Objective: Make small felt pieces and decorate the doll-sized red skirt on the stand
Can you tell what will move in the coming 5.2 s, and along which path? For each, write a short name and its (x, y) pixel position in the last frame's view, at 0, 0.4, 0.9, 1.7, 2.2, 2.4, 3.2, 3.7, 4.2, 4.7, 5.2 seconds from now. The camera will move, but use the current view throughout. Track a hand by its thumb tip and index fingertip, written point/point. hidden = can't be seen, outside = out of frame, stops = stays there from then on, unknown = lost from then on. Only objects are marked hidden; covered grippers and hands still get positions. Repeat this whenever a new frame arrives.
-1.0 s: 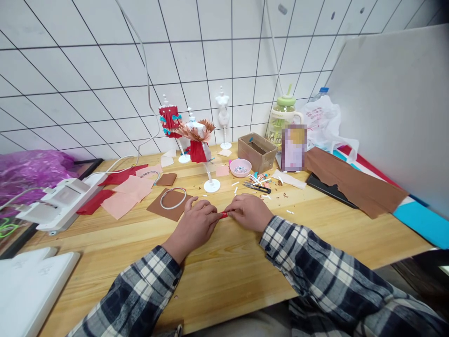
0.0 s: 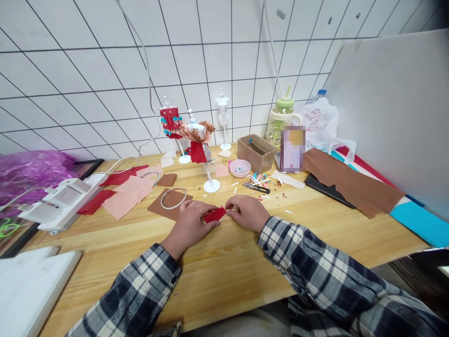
thin white tape ring: (173, 198) (173, 198) (173, 198) (173, 198) (173, 198) (173, 198) (166, 188) (202, 205) (204, 207) (199, 208) (167, 193)
left hand: (220, 222)/(218, 210) (215, 216)/(220, 214) (215, 215)/(220, 215) (219, 215)/(218, 210) (215, 215)/(217, 217) (216, 216)/(215, 218) (171, 197)/(172, 198) (213, 218)/(218, 210) (216, 222)/(220, 217) (208, 216)/(210, 216) (183, 198)/(184, 199)
right hand: (229, 213)/(226, 209) (227, 217)/(219, 202) (225, 217)/(219, 201) (225, 213)/(223, 212) (227, 209)/(224, 205) (229, 209)/(224, 205) (231, 207)/(225, 203) (215, 209)/(213, 199) (215, 215)/(218, 207) (218, 212)/(220, 212) (221, 211)/(222, 212)

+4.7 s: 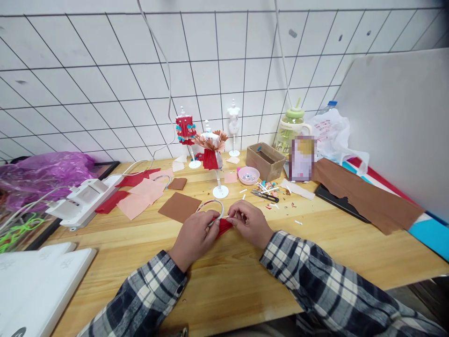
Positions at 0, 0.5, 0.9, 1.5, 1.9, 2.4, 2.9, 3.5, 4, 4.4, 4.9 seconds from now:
thin white tape ring: (210, 213) (180, 197) (190, 204) stops
left hand: (218, 221)/(220, 221) (195, 203)/(195, 203) (204, 211)/(201, 203) (228, 230)/(229, 234) (222, 225)/(230, 215) (226, 225)/(234, 223) (219, 221)/(223, 227) (211, 221)/(221, 222) (222, 223)/(225, 225) (223, 228)/(227, 231) (227, 226)/(229, 230)
right hand: (228, 218)/(230, 218) (231, 217)/(232, 218) (229, 219)/(229, 220) (228, 221)/(229, 221) (230, 218)/(227, 216) (231, 221)/(230, 220) (223, 225)/(220, 223) (228, 220)/(226, 216) (226, 223)/(224, 222) (228, 229)/(227, 229) (225, 228)/(226, 228)

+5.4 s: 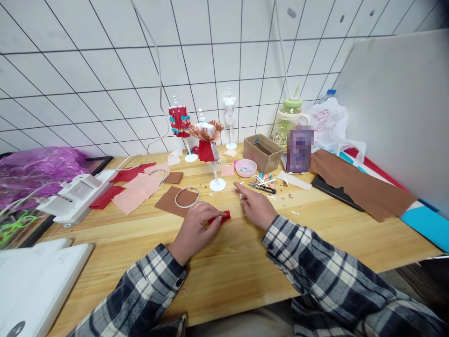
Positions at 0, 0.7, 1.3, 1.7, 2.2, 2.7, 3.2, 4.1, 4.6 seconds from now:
small red pleated fabric piece: (224, 216) (222, 218) (218, 218) (215, 218) (212, 217) (213, 215) (210, 213) (215, 230) (219, 218)
left hand: (221, 216)/(226, 216) (222, 217)/(225, 217) (225, 224)/(219, 210) (220, 218)/(218, 220) (220, 215)/(221, 218) (221, 213)/(223, 216) (221, 211)/(221, 212) (218, 227)/(224, 226) (205, 208)/(214, 200)
right hand: (243, 201)/(233, 190) (223, 216)/(223, 216) (228, 224)/(225, 185) (225, 220)/(224, 187) (226, 213)/(224, 189) (225, 212)/(224, 212) (223, 212)/(218, 211) (220, 227)/(218, 224) (225, 209)/(225, 207)

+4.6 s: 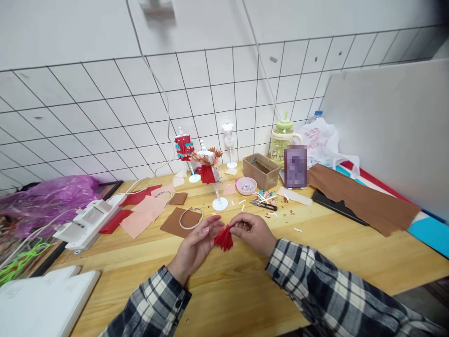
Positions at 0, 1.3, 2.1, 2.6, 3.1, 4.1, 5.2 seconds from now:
small red pleated fabric piece: (224, 239) (227, 236) (225, 192) (234, 184) (235, 184) (224, 182) (221, 182)
mini mannequin with red skirt and brown-pink frill: (209, 173) (209, 173) (209, 177) (227, 180) (230, 182) (220, 179) (218, 181)
left hand: (210, 229)/(218, 220) (221, 232)/(224, 229) (223, 191)/(222, 188) (231, 202)/(231, 216) (234, 205)/(237, 213) (227, 202)/(233, 211) (225, 205)/(231, 204)
right hand: (229, 229)/(229, 227) (231, 227)/(230, 221) (226, 178)/(222, 179) (231, 173)/(231, 170) (235, 172)/(242, 169) (229, 170)/(231, 173) (229, 176)/(229, 178)

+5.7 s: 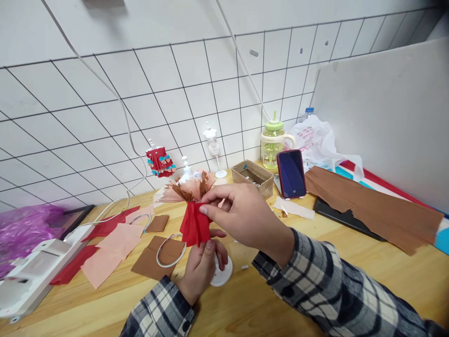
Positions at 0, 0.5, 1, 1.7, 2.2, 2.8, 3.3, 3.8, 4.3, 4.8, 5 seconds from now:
mini mannequin with red skirt and brown-pink frill: (194, 218) (196, 220) (195, 219) (199, 217) (189, 209) (195, 209) (184, 208) (191, 209) (193, 210) (196, 210) (197, 203)
left hand: (212, 242)/(224, 249) (212, 246)/(226, 246) (212, 246)/(226, 246) (218, 245)/(227, 245) (213, 233)/(218, 234) (220, 234)/(221, 241) (207, 230)/(214, 239) (207, 235)/(217, 242) (209, 233)/(218, 245) (210, 232)/(219, 246) (212, 229)/(219, 232)
right hand: (203, 208)/(199, 209) (203, 210)/(200, 209) (201, 211)/(202, 208) (207, 202)/(218, 197) (200, 206)/(201, 205) (204, 211)/(203, 209) (199, 217)/(200, 219) (203, 207)/(204, 202) (201, 207)/(201, 207) (208, 201)/(204, 188) (211, 199)/(212, 184)

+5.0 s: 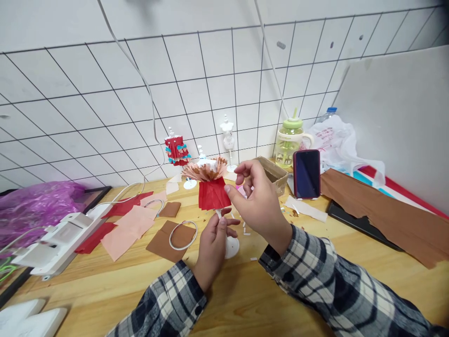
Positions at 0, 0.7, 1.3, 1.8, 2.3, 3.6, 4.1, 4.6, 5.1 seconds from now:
mini mannequin with red skirt and brown-pink frill: (212, 192) (222, 196) (219, 196) (215, 189) (220, 191) (196, 207) (191, 212) (186, 211) (188, 209)
left hand: (226, 217)/(231, 222) (232, 221)/(235, 229) (232, 222)/(232, 230) (220, 216)/(225, 211) (223, 216)/(222, 209) (209, 244)/(213, 234) (208, 246)/(211, 239) (205, 246)/(210, 238) (204, 244)/(209, 237)
right hand: (231, 187)/(232, 173) (227, 188)/(227, 191) (228, 188)/(228, 192) (240, 192)/(239, 193) (246, 229)/(241, 225) (207, 215)/(211, 220) (204, 220)/(208, 221) (208, 224)/(209, 223) (192, 247)/(205, 248)

